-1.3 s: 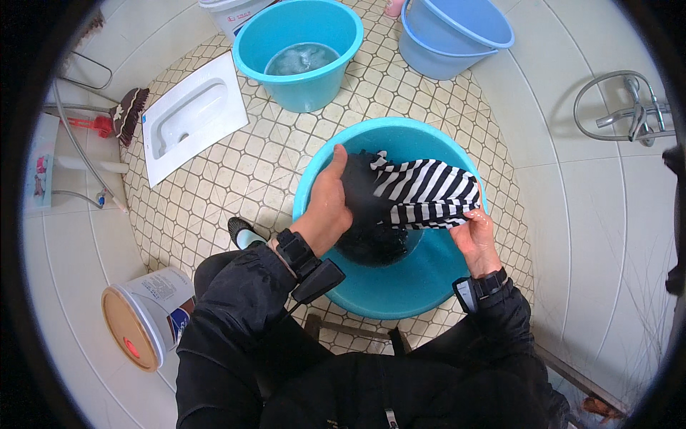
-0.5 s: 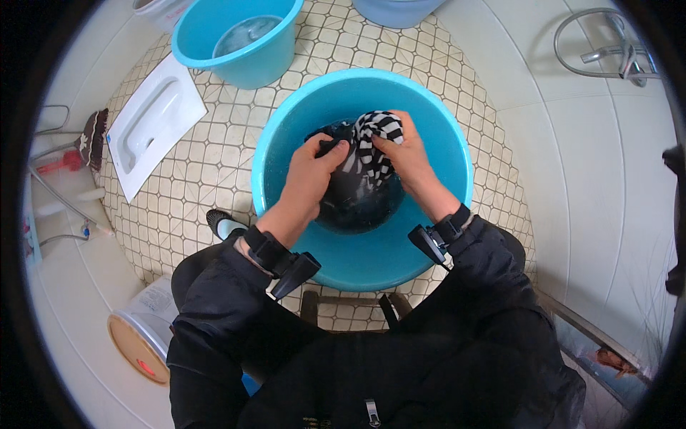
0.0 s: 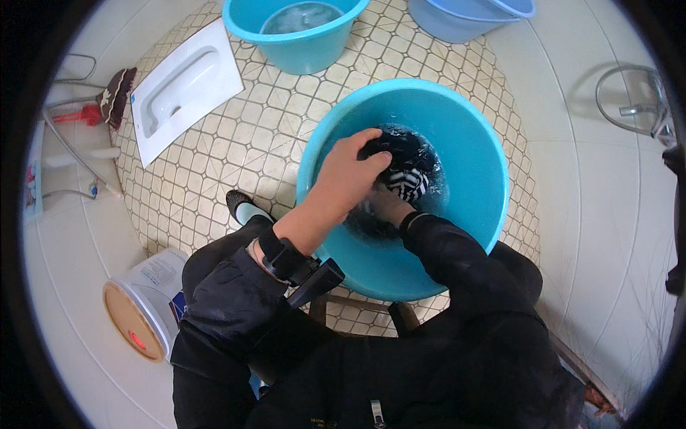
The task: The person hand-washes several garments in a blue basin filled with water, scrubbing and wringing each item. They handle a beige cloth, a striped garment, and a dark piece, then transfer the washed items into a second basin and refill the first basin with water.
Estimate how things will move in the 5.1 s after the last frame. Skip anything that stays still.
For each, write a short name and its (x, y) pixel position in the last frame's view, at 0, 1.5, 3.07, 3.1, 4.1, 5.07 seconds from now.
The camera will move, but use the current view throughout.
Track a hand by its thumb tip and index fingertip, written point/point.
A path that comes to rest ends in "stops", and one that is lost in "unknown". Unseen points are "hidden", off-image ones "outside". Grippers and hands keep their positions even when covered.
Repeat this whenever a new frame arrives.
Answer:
black-and-white striped garment: (403, 180) (433, 200) (416, 177) (415, 173) (382, 133) (370, 151)
left hand: (386, 154)/(378, 134) (424, 226)/(442, 194) (430, 209)/(428, 165) (429, 205)/(424, 165) (353, 99)/(370, 94) (375, 169)/(390, 157)
right hand: (374, 202)/(360, 189) (500, 192)/(436, 75) (400, 129)/(415, 127) (397, 124)/(413, 123) (438, 191)/(377, 177) (422, 134)/(397, 152)

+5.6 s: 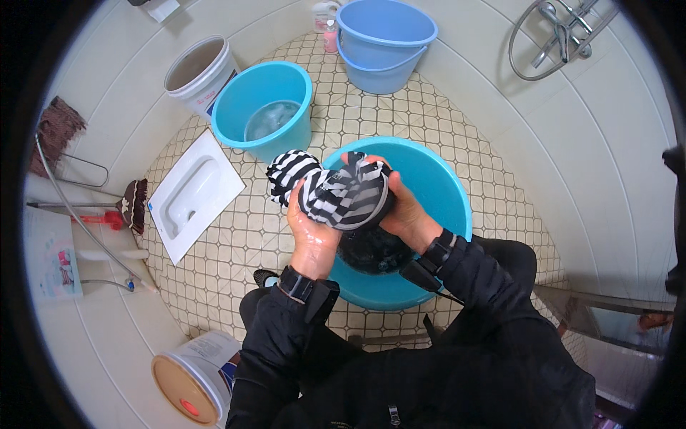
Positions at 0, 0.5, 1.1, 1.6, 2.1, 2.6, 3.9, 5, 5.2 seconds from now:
black-and-white striped garment: (338, 193) (359, 214) (416, 242) (380, 189) outside (360, 33) hidden hidden hidden
black garment with red trim: (374, 251) (374, 251) (374, 251) (374, 251) (374, 251) (374, 251) (364, 211) (368, 228) (380, 223)
left hand: (295, 180)/(314, 169) (381, 255)/(375, 224) (419, 267)/(417, 232) (339, 182)/(367, 196) (360, 210)/(369, 223) (370, 215)/(372, 224) (356, 197)/(355, 201) (368, 199)/(375, 200) (368, 194)/(383, 190)
right hand: (399, 172)/(365, 159) (371, 194)/(355, 197) (393, 247)/(386, 254) (410, 182)/(391, 178) (443, 3)/(420, 4) (386, 163)/(383, 172) (380, 179)/(379, 177) (401, 233)/(393, 221) (387, 253)/(375, 236)

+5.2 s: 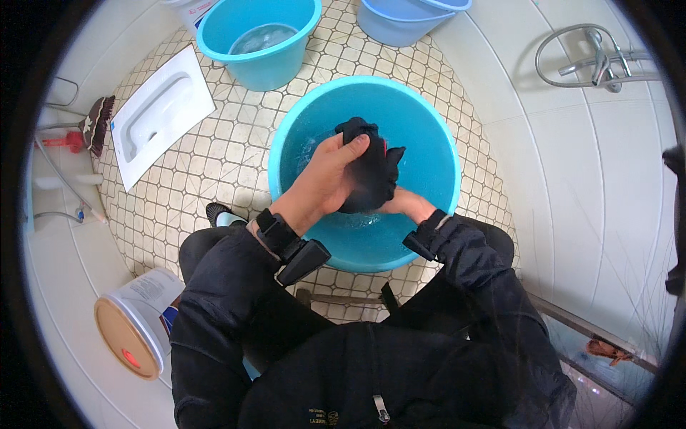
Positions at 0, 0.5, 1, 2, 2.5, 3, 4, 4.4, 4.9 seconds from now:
black garment with red trim: (370, 169) (352, 136) (357, 168) (344, 154) (365, 165) (361, 187) (364, 169) (365, 156) (358, 163)
left hand: (363, 133)/(379, 134) (345, 120)/(353, 127) (383, 146)/(369, 140) (361, 135)/(370, 142) (361, 132)/(369, 146) (377, 181)/(378, 173) (364, 142)/(369, 152) (392, 205)/(405, 183) (350, 139)/(353, 145)
right hand: (358, 207)/(348, 186) (387, 190)/(387, 181) (369, 190)/(368, 167) (360, 159)/(360, 153) (370, 127)/(366, 139) (372, 164)/(368, 146) (369, 140)/(368, 153) (377, 161)/(376, 149) (353, 196)/(350, 179)

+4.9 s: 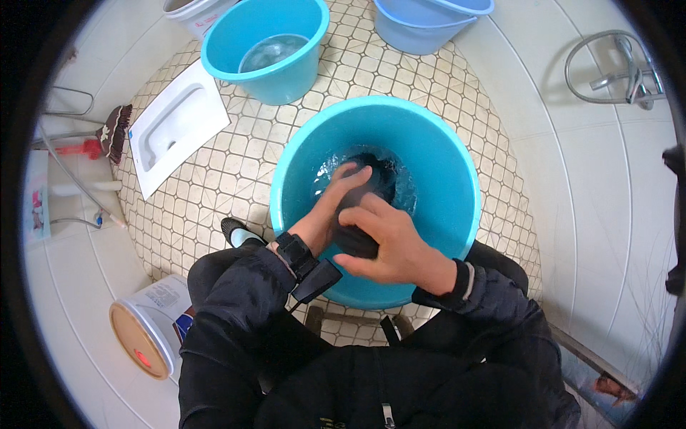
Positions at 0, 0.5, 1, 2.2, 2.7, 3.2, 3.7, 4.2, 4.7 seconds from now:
black garment with red trim: (364, 198) (370, 205) (385, 180) (374, 203) (365, 219) (383, 228) (378, 202) (365, 171) (381, 198)
left hand: (357, 170)/(364, 172) (355, 173)/(364, 177) (366, 173)/(355, 160) (336, 164)/(337, 174) (333, 169)/(339, 167) (331, 171)/(333, 174) (371, 203)/(359, 149) (411, 235)/(398, 154) (378, 234)/(396, 189)
right hand: (355, 238)/(352, 220) (373, 187)/(373, 180) (428, 197)/(416, 167) (427, 209)/(418, 149) (396, 216)/(364, 200) (374, 220)/(348, 209) (425, 213)/(400, 182) (365, 178)/(387, 88) (411, 128)/(381, 111)

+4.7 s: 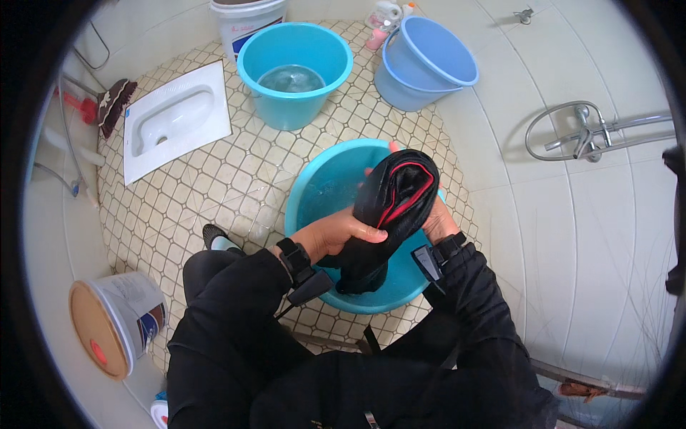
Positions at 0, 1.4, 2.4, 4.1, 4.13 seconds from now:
black garment with red trim: (386, 214) (397, 218) (378, 205) (343, 212) (342, 213)
left hand: (386, 238)/(394, 211) (380, 244)/(404, 230) (387, 225)/(376, 209) (354, 217)/(357, 192) (349, 216)/(353, 193)
right hand: (419, 166)/(391, 151) (448, 202)/(427, 177) (388, 165)/(388, 158) (365, 206)/(356, 206) (364, 207)/(356, 206)

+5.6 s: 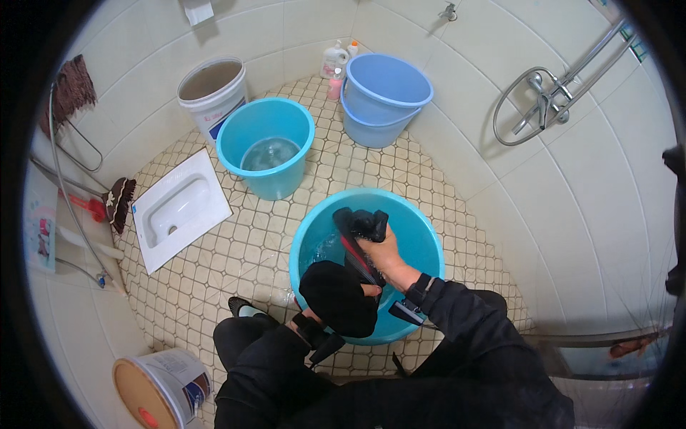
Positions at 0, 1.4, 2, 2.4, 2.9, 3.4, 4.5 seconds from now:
black garment with red trim: (345, 281) (340, 303) (363, 308) (351, 281) (312, 252) (301, 215) (367, 65)
large turquoise basin: (368, 265) (368, 265) (368, 265) (368, 265) (369, 272) (348, 242) (333, 176)
left hand: (373, 306)/(369, 280) (385, 281)/(381, 253) (383, 312)/(390, 299) (381, 266)/(374, 245) (330, 232)/(310, 216) (312, 213)/(288, 199) (321, 160)/(315, 169)
right hand: (356, 238)/(363, 221) (358, 253)/(363, 244) (354, 264)/(364, 265) (363, 216)/(362, 219) (408, 226)/(414, 217) (349, 188)/(356, 180) (391, 74)/(394, 61)

